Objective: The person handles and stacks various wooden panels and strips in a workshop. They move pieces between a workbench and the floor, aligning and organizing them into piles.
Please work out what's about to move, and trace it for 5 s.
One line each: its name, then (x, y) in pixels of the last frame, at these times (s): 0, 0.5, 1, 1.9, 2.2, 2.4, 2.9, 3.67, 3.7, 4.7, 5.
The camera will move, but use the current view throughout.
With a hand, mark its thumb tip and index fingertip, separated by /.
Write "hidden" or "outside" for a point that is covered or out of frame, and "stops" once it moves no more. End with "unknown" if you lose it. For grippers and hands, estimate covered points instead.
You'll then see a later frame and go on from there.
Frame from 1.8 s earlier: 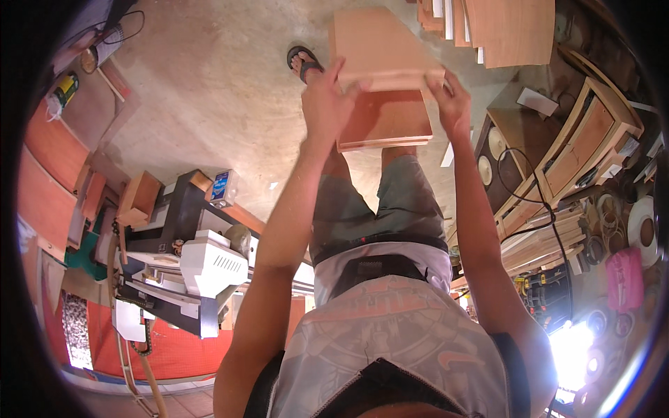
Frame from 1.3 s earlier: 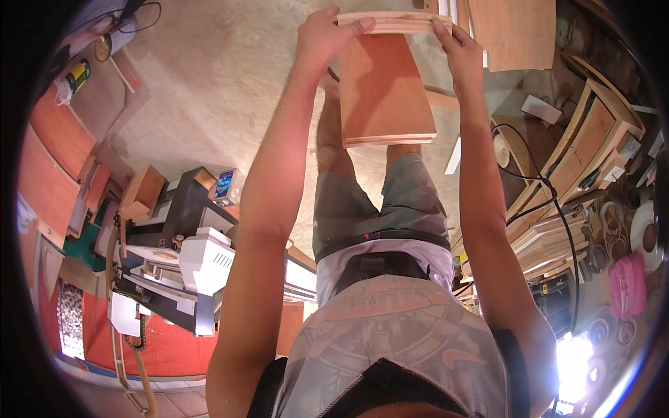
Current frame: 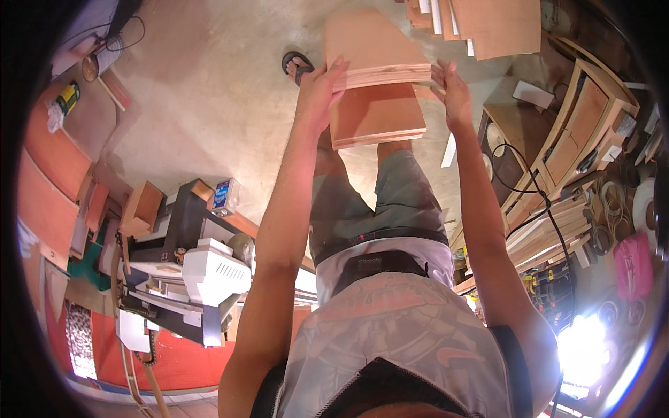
thick bundle of long plywood panels: (374, 50) (370, 48) (365, 48) (223, 145) (259, 156) (293, 155) (325, 186) (382, 254) (386, 255) (357, 306) (344, 310)
thinner bundle of plywood panels: (374, 102) (380, 113) (374, 113) (476, 117) (489, 102) (499, 88) (485, 81) hidden hidden hidden hidden
left hand: (341, 59)/(342, 58) (348, 68)/(346, 68) (335, 65)/(337, 63) (200, 188)/(208, 182) (234, 211)/(242, 202) (265, 210)/(273, 204) (320, 232)/(325, 219) (389, 260)/(389, 252) (393, 260)/(392, 251) (367, 309)/(363, 308) (351, 310)/(348, 309)
right hand: (451, 64)/(439, 61) (399, 103)/(398, 94) (393, 103)/(396, 91) (492, 145)/(491, 129) (514, 113)/(511, 115) (531, 79)/(532, 87) (532, 42)/(530, 45) (310, 213)/(309, 202) (307, 214)/(306, 205) (287, 286)/(284, 281) (272, 288)/(271, 284)

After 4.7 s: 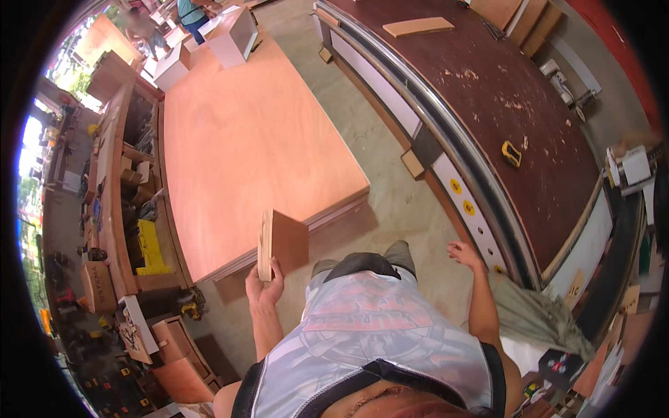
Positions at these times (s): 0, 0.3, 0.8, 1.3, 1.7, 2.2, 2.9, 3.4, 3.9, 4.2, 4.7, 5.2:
thick bundle of long plywood panels: (282, 242) (294, 143) (294, 110) (289, 73) (274, 22) outside outside outside outside outside outside outside
left hand: (260, 263)/(268, 255) (278, 165)/(287, 157) (281, 125)/(285, 118) (278, 79)/(281, 76) (267, 27)/(271, 25) outside outside outside outside outside outside outside
right hand: (449, 249)/(449, 246) (473, 202)/(472, 201) (439, 95)/(439, 98) (361, 42)/(362, 46) (328, 12)/(329, 15) outside/(288, 10) outside outside outside outside outside outside

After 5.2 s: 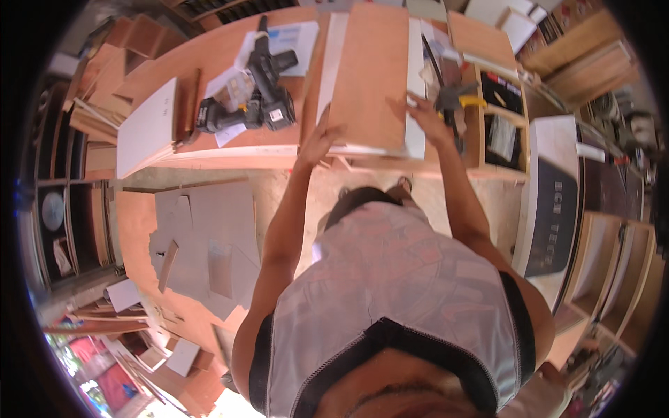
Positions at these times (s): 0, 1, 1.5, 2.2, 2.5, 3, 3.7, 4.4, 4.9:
thick bundle of long plywood panels: (371, 75) (379, 86) (380, 88) (380, 84) stops
left hand: (339, 139)/(330, 115) (354, 147)/(342, 125) (354, 149)/(342, 126) (353, 147)/(344, 127) (354, 147)/(345, 127) (354, 146)/(344, 125) (349, 145)/(338, 123) (352, 143)/(344, 125) (349, 143)/(343, 126)
right hand: (402, 108)/(403, 97) (400, 156)/(409, 137) (399, 154)/(406, 144) (405, 152)/(410, 147) (405, 153)/(411, 148) (401, 151)/(409, 148) (402, 156)/(416, 139) stops

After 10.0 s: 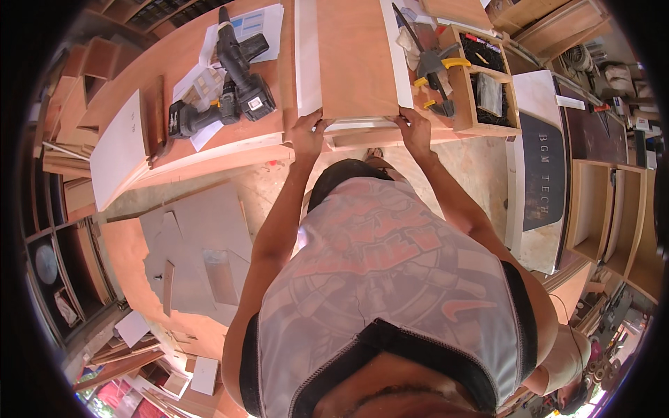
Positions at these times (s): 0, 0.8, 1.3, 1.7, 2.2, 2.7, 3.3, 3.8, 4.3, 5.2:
thick bundle of long plywood panels: (356, 52) (359, 49) (353, 55) (349, 58) (346, 55) (355, 45) (336, 56) stops
left hand: (328, 121)/(323, 109) (333, 122)/(325, 111) (331, 123)/(324, 111) (326, 126)/(321, 120) (321, 129)/(315, 125) (303, 64)/(294, 67) (313, 10)/(301, 24) (315, 12)/(302, 25) (325, 3)/(311, 12) outside
right hand: (395, 117)/(400, 112) (394, 118)/(399, 111) (386, 123)/(395, 107) (385, 124)/(391, 111) (385, 128)/(389, 113) (391, 47)/(391, 42) (360, 8)/(366, 18) (361, 10)/(366, 20) outside/(367, 1) outside

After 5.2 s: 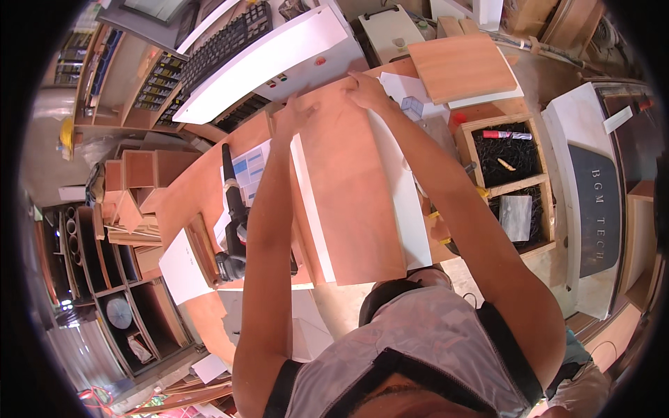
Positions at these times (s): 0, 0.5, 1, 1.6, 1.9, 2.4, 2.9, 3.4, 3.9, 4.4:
thick bundle of long plywood panels: (348, 180) (346, 181) (337, 186) (345, 183) (345, 185) (359, 189) (356, 193) (343, 198) (353, 275) (467, 389)
left hand: (320, 106)/(293, 91) (320, 111)/(298, 99) (309, 116)/(285, 98) (316, 164)/(312, 165) (314, 165)/(312, 158) (340, 236)/(326, 219) (341, 241)/(333, 220) (327, 232)/(319, 211) (345, 323)/(330, 292) (399, 405)/(405, 394)
right hand: (344, 91)/(353, 72) (345, 99)/(354, 90) (335, 101)/(339, 89) (357, 142)/(369, 128) (356, 142)/(370, 127) (385, 218)/(397, 198) (382, 213)/(392, 203) (373, 235)/(376, 226) (390, 324)/(404, 295) (458, 394)/(472, 376)

